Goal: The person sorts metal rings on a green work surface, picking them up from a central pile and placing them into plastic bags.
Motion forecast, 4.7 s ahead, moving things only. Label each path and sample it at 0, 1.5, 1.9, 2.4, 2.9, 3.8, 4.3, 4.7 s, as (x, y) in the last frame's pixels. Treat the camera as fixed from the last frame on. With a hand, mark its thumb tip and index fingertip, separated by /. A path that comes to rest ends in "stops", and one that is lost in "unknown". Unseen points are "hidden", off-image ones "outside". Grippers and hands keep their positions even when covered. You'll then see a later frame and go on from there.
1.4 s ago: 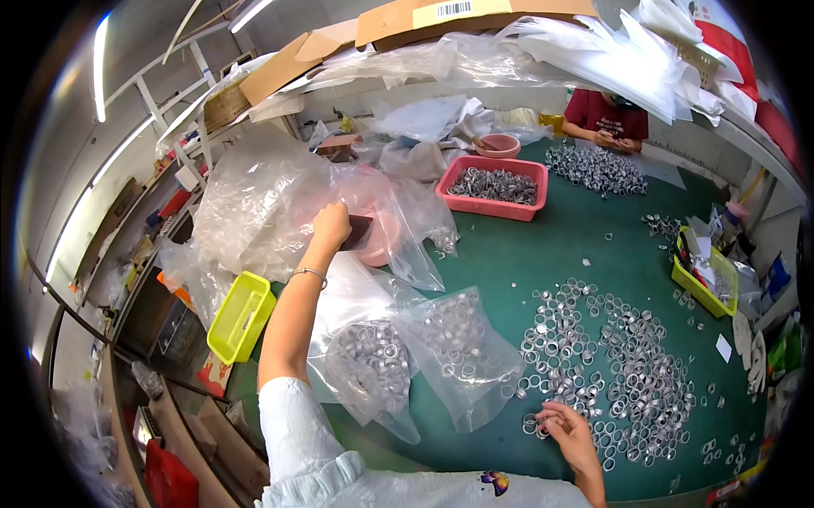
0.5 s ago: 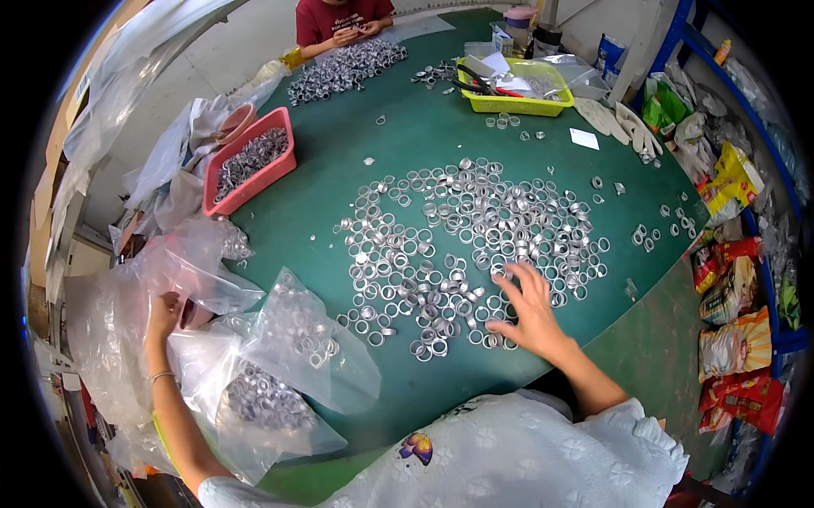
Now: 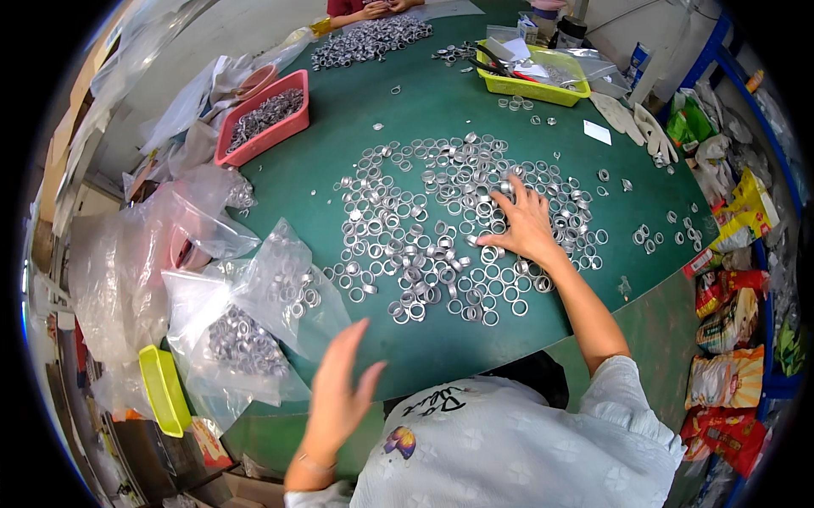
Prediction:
handful of silver rings: hidden hidden (396, 271) (415, 321) (414, 340) (413, 333) (421, 338) (421, 342)
handful of silver rings: hidden (489, 234) (501, 218) (503, 248) (460, 300) (435, 321) (434, 321) (430, 334)
left hand: (378, 367)/(365, 322) (432, 289)/(427, 271) (408, 262)/(399, 246) (387, 298)/(409, 276) (385, 321)/(408, 292) (375, 324)/(395, 293) (390, 323)/(408, 297) (396, 325)/(410, 303)
right hand: (479, 245)/(494, 194) (482, 259)/(474, 244) (497, 216)/(493, 205) (505, 227)/(491, 223) (459, 286)/(449, 278) (462, 307)/(451, 288) (461, 290)/(445, 275) (407, 330)/(395, 320)

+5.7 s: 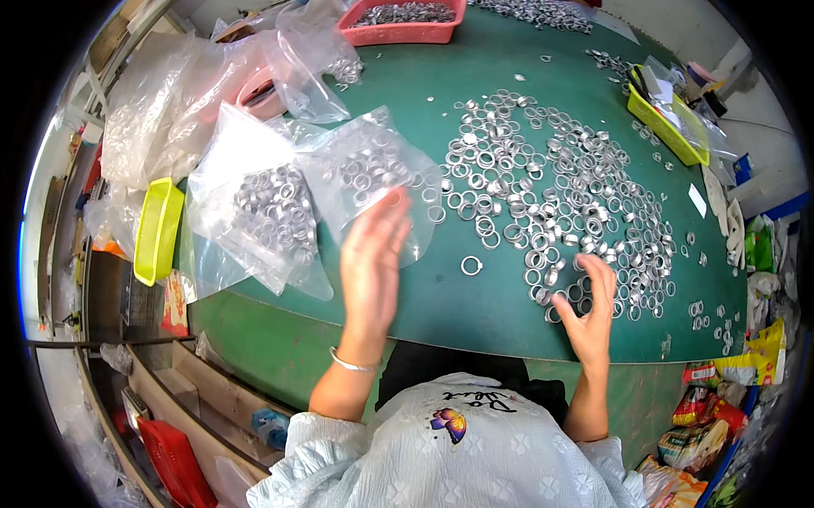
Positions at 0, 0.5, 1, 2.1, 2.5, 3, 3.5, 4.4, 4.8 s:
handful of silver rings: hidden hidden (496, 268) (508, 313) (385, 258) hidden hidden hidden hidden
small bunch of silver rings: hidden hidden hidden hidden hidden hidden (573, 251) (355, 252) hidden
left hand: (387, 221)/(388, 188) (501, 295)/(513, 245) (493, 290)/(511, 260) (499, 278)/(514, 267) (370, 221)/(387, 207) (416, 234)/(382, 193) (578, 277)/(584, 261) (354, 257)/(366, 255) (264, 259)/(251, 244)
right hand: (552, 301)/(579, 259) (534, 286)/(546, 264) (552, 269)/(560, 258) (508, 330)/(520, 298) (637, 286)/(668, 266) (587, 318)/(627, 268) (588, 295)/(616, 269) (586, 319)/(618, 272) (582, 302)/(608, 267)

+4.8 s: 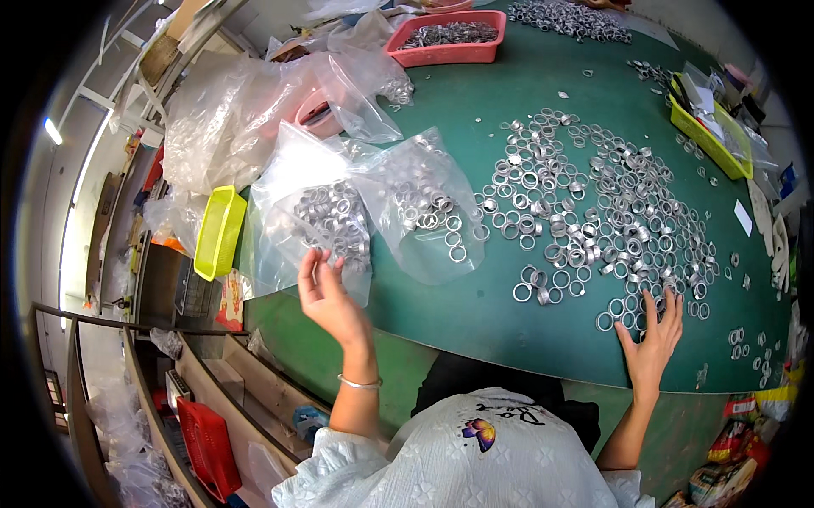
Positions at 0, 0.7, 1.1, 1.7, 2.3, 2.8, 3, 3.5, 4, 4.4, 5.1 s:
handful of silver rings: hidden hidden (548, 280) (540, 254) (534, 288) (539, 321) (540, 334) (532, 317) (329, 296) (327, 270) (413, 326)
silver metal ring: hidden hidden hidden hidden (649, 265) (618, 303) (605, 310) (558, 304) (317, 271) hidden hidden
left hand: (323, 264)/(312, 249) (510, 318)/(521, 293) (549, 302)/(555, 280) (547, 260)/(548, 237) (532, 258)/(549, 263) (540, 294)/(555, 281) (549, 300)/(560, 301) (546, 308)/(551, 307) (317, 277)/(323, 270) (332, 253)/(325, 249) (408, 291)/(418, 290)
right hand: (622, 327)/(650, 292) (613, 319)/(637, 298) (600, 322)/(613, 305) (595, 319)/(609, 299) (651, 272)/(651, 268) (613, 319)/(631, 285) (599, 328)/(620, 292) (584, 330)/(594, 305) (605, 321)/(608, 307) (608, 326)/(610, 310) (605, 251)/(604, 234)

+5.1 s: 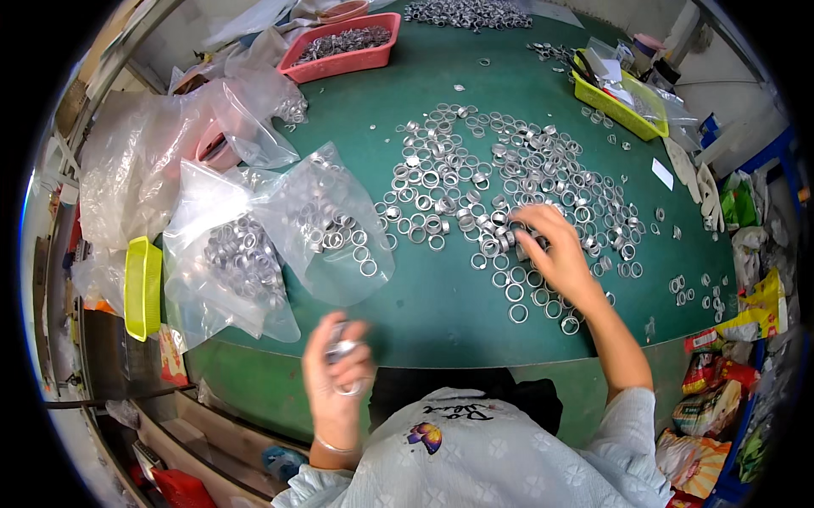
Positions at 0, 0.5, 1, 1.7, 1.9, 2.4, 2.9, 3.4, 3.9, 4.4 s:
handful of silver rings: (341, 352) (426, 327) (441, 325) (370, 343) (271, 341) (230, 338) (403, 330) (225, 301) (328, 330) (378, 288)
silver metal ring: (516, 229) (483, 197) (474, 250) (383, 309) (262, 307) hidden hidden hidden hidden hidden
silver metal ring: hidden hidden hidden hidden (481, 173) (474, 209) (442, 305) hidden hidden hidden
left hand: (327, 318)/(337, 316) (417, 296)/(430, 297) (438, 288)/(458, 292) (360, 314)/(379, 324) (258, 317)/(266, 311) (229, 312)/(222, 301) (428, 316)/(426, 297) (227, 291)/(216, 284) (344, 306)/(340, 291) (362, 251)/(372, 246)
right hand: (520, 236)/(516, 219) (490, 202)/(484, 194) (480, 269)/(469, 237) (486, 186)/(480, 178) (486, 179)/(482, 170) (483, 210)/(476, 209) (450, 311)/(444, 295) (452, 335)/(441, 327) (482, 319)/(477, 291) (523, 325)/(531, 276)

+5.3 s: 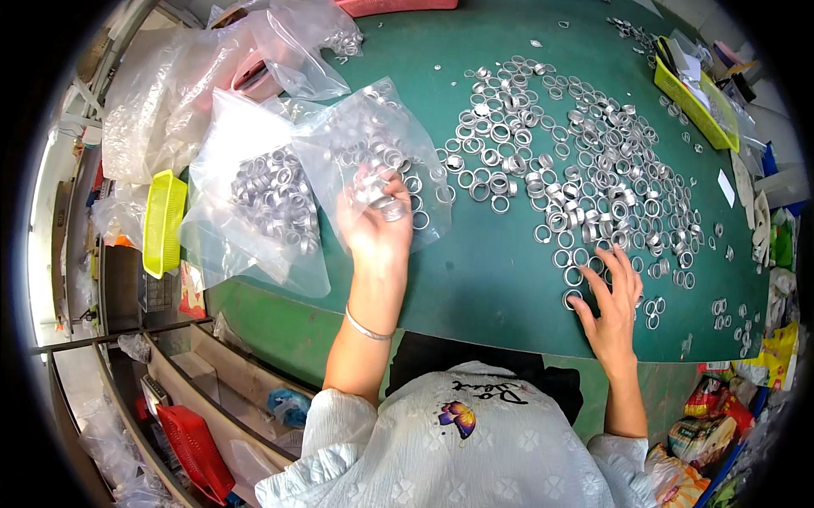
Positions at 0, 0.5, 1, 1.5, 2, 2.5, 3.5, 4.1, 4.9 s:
handful of silver rings: (378, 197) (383, 225) hidden hidden hidden hidden hidden hidden hidden
handful of silver rings: hidden hidden hidden hidden hidden hidden (617, 247) (648, 245) (632, 247)
left hand: (354, 183)/(368, 165) (362, 204)/(370, 198) (406, 202)/(369, 167) (530, 280)/(539, 194) (559, 277)/(582, 211) (567, 279)/(582, 217) (565, 262)/(571, 235) (572, 257)/(574, 237) (562, 239)/(572, 227)
right hand: (574, 303)/(585, 272) (576, 335)/(618, 276) (601, 325)/(655, 274) (542, 289)/(593, 230) (558, 262)/(585, 226) (532, 275)/(562, 234) (604, 259)/(609, 244) (661, 212)/(652, 205) (652, 215)/(639, 209)

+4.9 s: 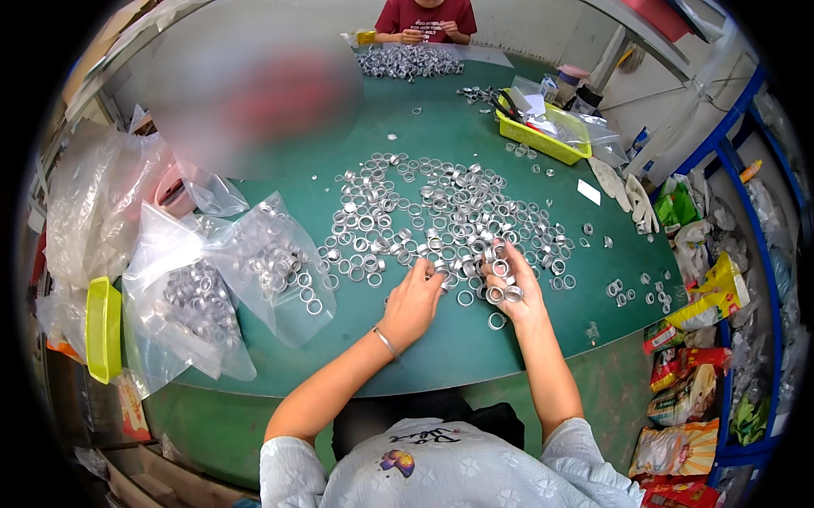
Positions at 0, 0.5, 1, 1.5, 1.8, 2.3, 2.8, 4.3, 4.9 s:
handful of silver rings: (500, 277) (455, 283) (426, 312) (432, 321) (349, 363) (213, 357) (239, 380) (354, 380) hidden
left hand: (437, 292)/(442, 280) (428, 276)/(458, 269) (414, 282)/(442, 275) (414, 291)/(440, 282) (323, 337)/(337, 325) (190, 350)/(192, 323) (215, 370)/(223, 345) (320, 354)/(353, 332) (293, 301)/(277, 276)
right hand: (508, 244)/(496, 244) (443, 288)/(443, 274) (435, 309)/(431, 286) (447, 312)/(444, 297) (458, 316)/(456, 310) (443, 332)/(439, 324) unknown

